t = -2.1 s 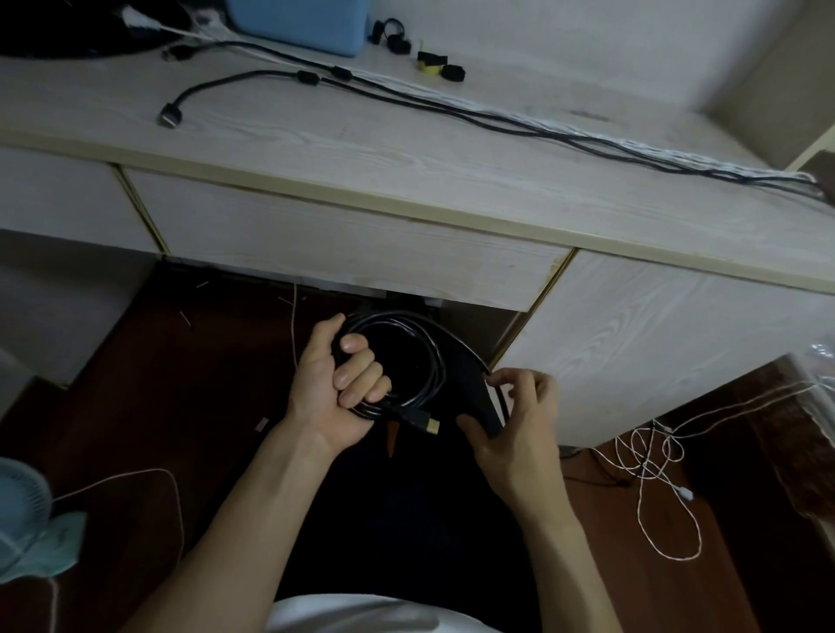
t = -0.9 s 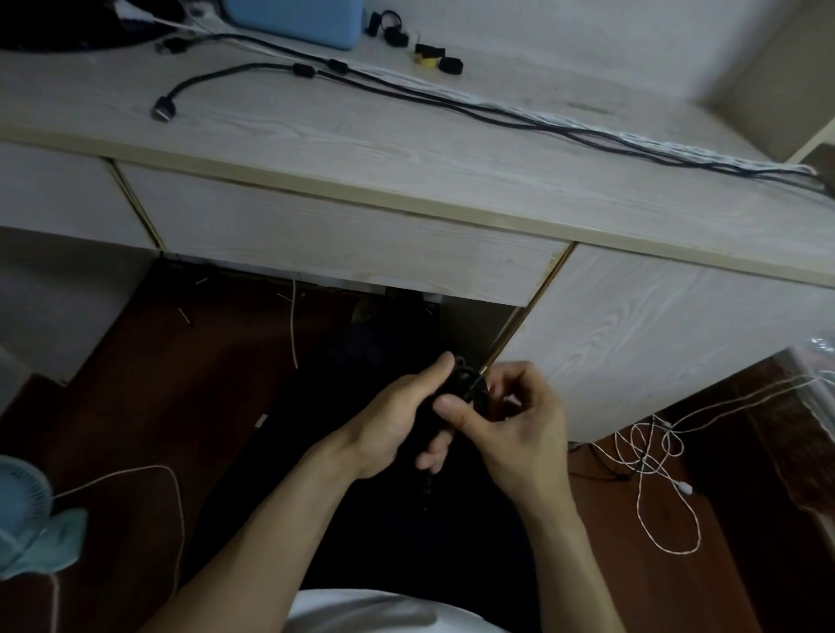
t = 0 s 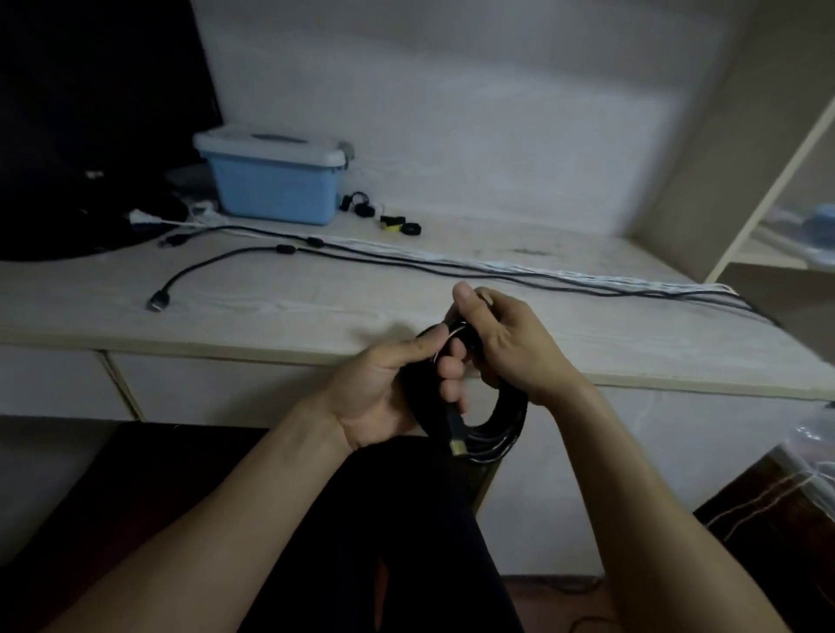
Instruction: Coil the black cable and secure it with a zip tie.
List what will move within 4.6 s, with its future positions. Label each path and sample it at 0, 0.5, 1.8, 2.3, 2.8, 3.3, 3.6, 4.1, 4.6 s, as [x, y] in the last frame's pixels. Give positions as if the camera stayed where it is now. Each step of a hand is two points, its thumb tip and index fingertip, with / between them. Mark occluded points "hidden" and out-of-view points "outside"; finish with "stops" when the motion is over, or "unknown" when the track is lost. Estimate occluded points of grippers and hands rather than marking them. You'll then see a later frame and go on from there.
thick black HDMI cable: [467, 392] [400, 234] [371, 194] [376, 196] [389, 206] [385, 207] [384, 206] [398, 217] [401, 224]
black cable tie: [393, 219] hidden hidden [398, 204] [394, 198] [393, 200] [384, 186] [403, 193] [408, 201]
left hand: [446, 331]/[462, 353] [382, 187]/[384, 210] [391, 194]/[381, 211] [385, 193]/[378, 216] [379, 180]/[391, 203] [384, 180]/[368, 199] [378, 173]/[365, 197] [402, 211]/[395, 184] [406, 212]/[401, 184]
right hand: [457, 278]/[462, 326] [437, 190]/[427, 196] [392, 207]/[380, 210] [395, 204]/[391, 219] [392, 217]/[396, 218] [380, 220]/[405, 217] [381, 191]/[394, 215] [407, 188]/[389, 213] [417, 191]/[414, 229]

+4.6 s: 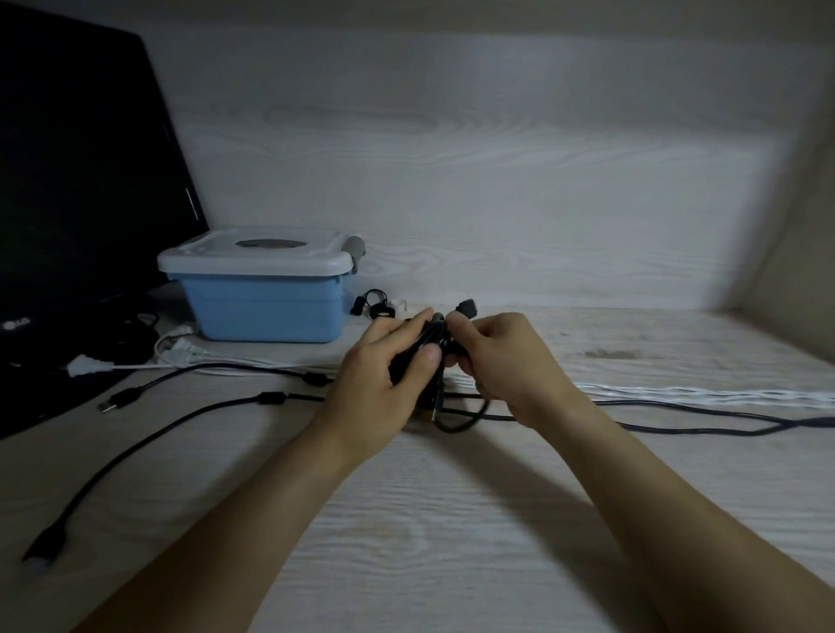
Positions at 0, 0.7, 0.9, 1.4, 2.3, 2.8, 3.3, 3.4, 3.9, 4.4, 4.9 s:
thick black HDMI cable: [433, 363] [425, 365] [431, 364] [441, 378] [436, 377] [448, 384] [446, 383] [446, 383] [462, 391] [465, 385] [422, 367]
black cable tie: [440, 322] [440, 329] [436, 328] [447, 345] [433, 323] [440, 344] [441, 345] [441, 345] [451, 358] [460, 360] [419, 328]
left hand: [440, 348]/[429, 303] [437, 368]/[451, 323] [432, 371]/[444, 341] [437, 379]/[444, 339] [432, 380]/[437, 342] [441, 391]/[441, 352] [452, 392]/[442, 354] [452, 390]/[441, 355] [467, 397]/[457, 348] [466, 381]/[450, 352] [411, 341]/[399, 318]
right hand: [452, 310]/[454, 367] [443, 327]/[459, 368] [429, 338]/[427, 350] [456, 337]/[447, 352] [442, 332]/[440, 327] [445, 337]/[441, 331] [445, 335]/[440, 331] [446, 335]/[441, 334] [455, 351]/[449, 348] [461, 347]/[466, 373] [420, 336]/[422, 317]

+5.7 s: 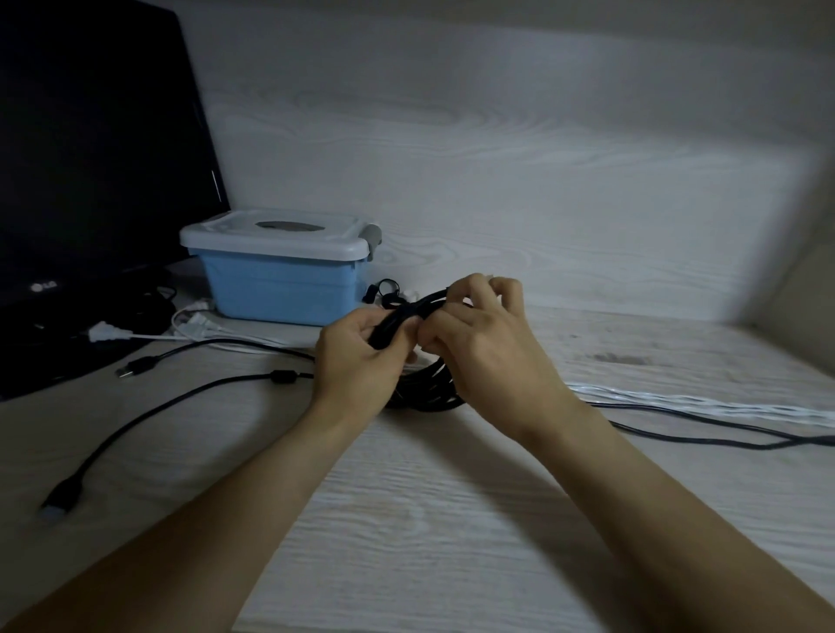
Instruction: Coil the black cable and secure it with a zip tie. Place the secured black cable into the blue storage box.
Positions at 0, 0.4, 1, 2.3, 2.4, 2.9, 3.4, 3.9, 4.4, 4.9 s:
thick black HDMI cable: [420, 355] [426, 361] [437, 371] [464, 415] [463, 416] [463, 364] [468, 347] [515, 312] [519, 316] [528, 319]
black cable tie: [420, 309] [422, 313] [434, 320] [449, 344] [449, 348] [467, 312] [484, 299] [535, 270] hidden hidden
blue storage box: [280, 286] [280, 286] [280, 286] [280, 286] [280, 286] [280, 286] [300, 277] [367, 287] [391, 332] [397, 336]
white box lid: [279, 234] [279, 234] [279, 234] [279, 234] [279, 234] [279, 234] [284, 224] [346, 218] [389, 273] [397, 292]
left hand: [417, 320]/[413, 318] [421, 314]/[418, 326] [454, 343]/[433, 337] [436, 338]/[448, 381] [434, 339]/[444, 385] [313, 274]/[305, 233] [300, 262]/[303, 236] [364, 301]/[390, 279] [405, 339]/[426, 335] [315, 271]/[272, 242]
right hand: [438, 338]/[431, 340] [445, 319]/[440, 331] [434, 321]/[448, 313] [452, 324]/[450, 336] [451, 326]/[450, 340] [489, 297]/[481, 309] [495, 303]/[497, 291] [545, 280]/[551, 266] [481, 299]/[512, 280] [496, 307]/[512, 294]

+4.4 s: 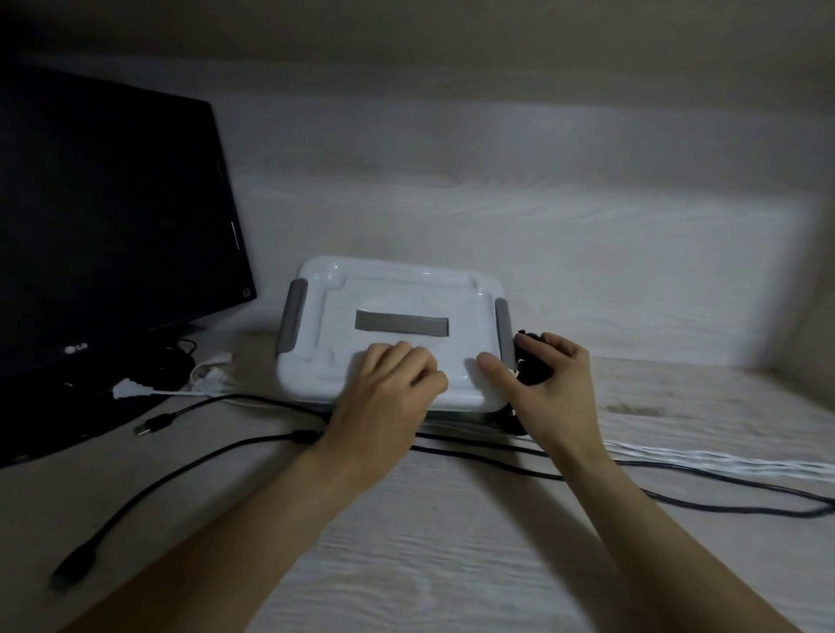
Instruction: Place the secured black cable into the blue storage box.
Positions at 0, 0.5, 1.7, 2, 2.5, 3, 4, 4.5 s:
thick black HDMI cable: [524, 372] [535, 374] [542, 401] [530, 328] [558, 332] [655, 355] [411, 363] [399, 353]
blue storage box: [398, 392] [404, 394] [407, 388] [402, 384] [403, 345] [398, 343] [420, 341] [422, 342]
white box lid: [395, 333] [403, 350] [405, 342] [396, 334] [448, 263] [556, 330] [580, 362] [580, 362]
left hand: [412, 397]/[432, 393] [326, 332]/[286, 304] [271, 322]/[303, 341] [274, 313]/[302, 327] [285, 311]/[312, 327] [274, 314]/[299, 324] [325, 321]/[340, 337] [307, 323]/[319, 355]
right hand: [486, 356]/[517, 335] [502, 363]/[516, 349] [533, 336]/[535, 340] [446, 406]/[481, 337] [514, 342]/[519, 333] [619, 369]/[625, 353] [446, 374]/[419, 354] [421, 316]/[430, 314]

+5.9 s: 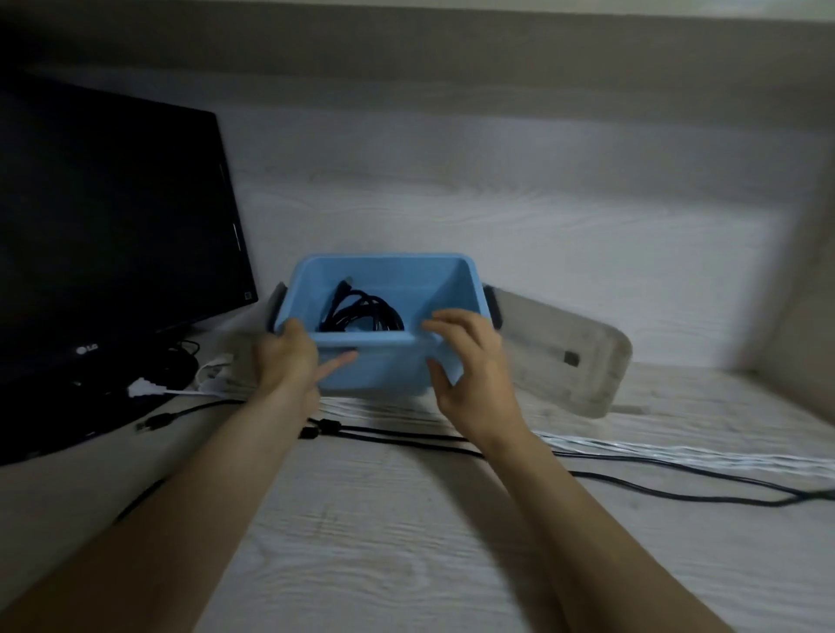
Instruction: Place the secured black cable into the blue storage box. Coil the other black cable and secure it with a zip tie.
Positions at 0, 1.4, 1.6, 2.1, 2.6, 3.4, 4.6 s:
blue storage box: [385, 324] [307, 324] stops
white box lid: [561, 352] [542, 381] stops
thin black USB cable: [437, 437] [437, 437] [437, 437] [406, 449] [370, 449] [407, 443] [495, 457]
black cable with large plug: [437, 448] [437, 448] [437, 448] [407, 452] [371, 454] [397, 409] [487, 445]
left hand: [295, 320]/[301, 319] [354, 370]/[332, 334] [391, 394]/[387, 385] [409, 432]/[390, 426] [318, 443]/[303, 435] [262, 377]/[239, 404] [310, 377]/[307, 384]
right hand: [432, 357]/[427, 321] [546, 395]/[549, 390] [516, 392]/[520, 392] [398, 458]/[403, 445] [414, 436]/[415, 432] [446, 423]/[473, 442] [620, 502]/[618, 479]

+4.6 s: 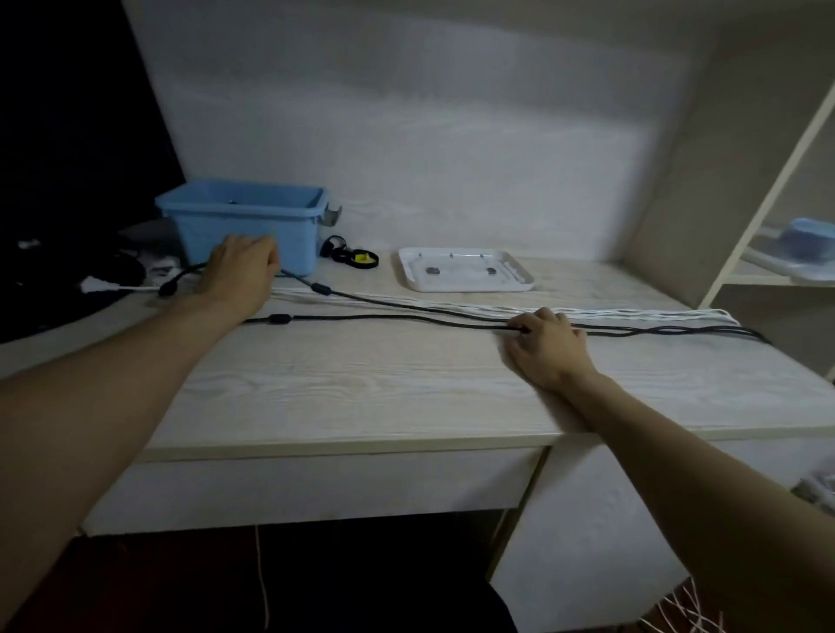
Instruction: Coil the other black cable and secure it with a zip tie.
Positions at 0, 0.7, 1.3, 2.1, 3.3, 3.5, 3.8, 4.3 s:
thin black USB cable: [424, 320] [427, 338] [606, 312] [666, 445] [542, 598] outside outside outside
black cable with large plug: [417, 308] [483, 326] stops
left hand: [267, 265]/[265, 271] [260, 331]/[260, 341] [379, 262]/[330, 317] [494, 393]/[493, 417] [431, 556]/[460, 560] [435, 556]/[459, 546] outside/[517, 629] outside
right hand: [509, 339]/[511, 328] [551, 322]/[563, 338] outside [833, 559]/outside outside outside outside outside

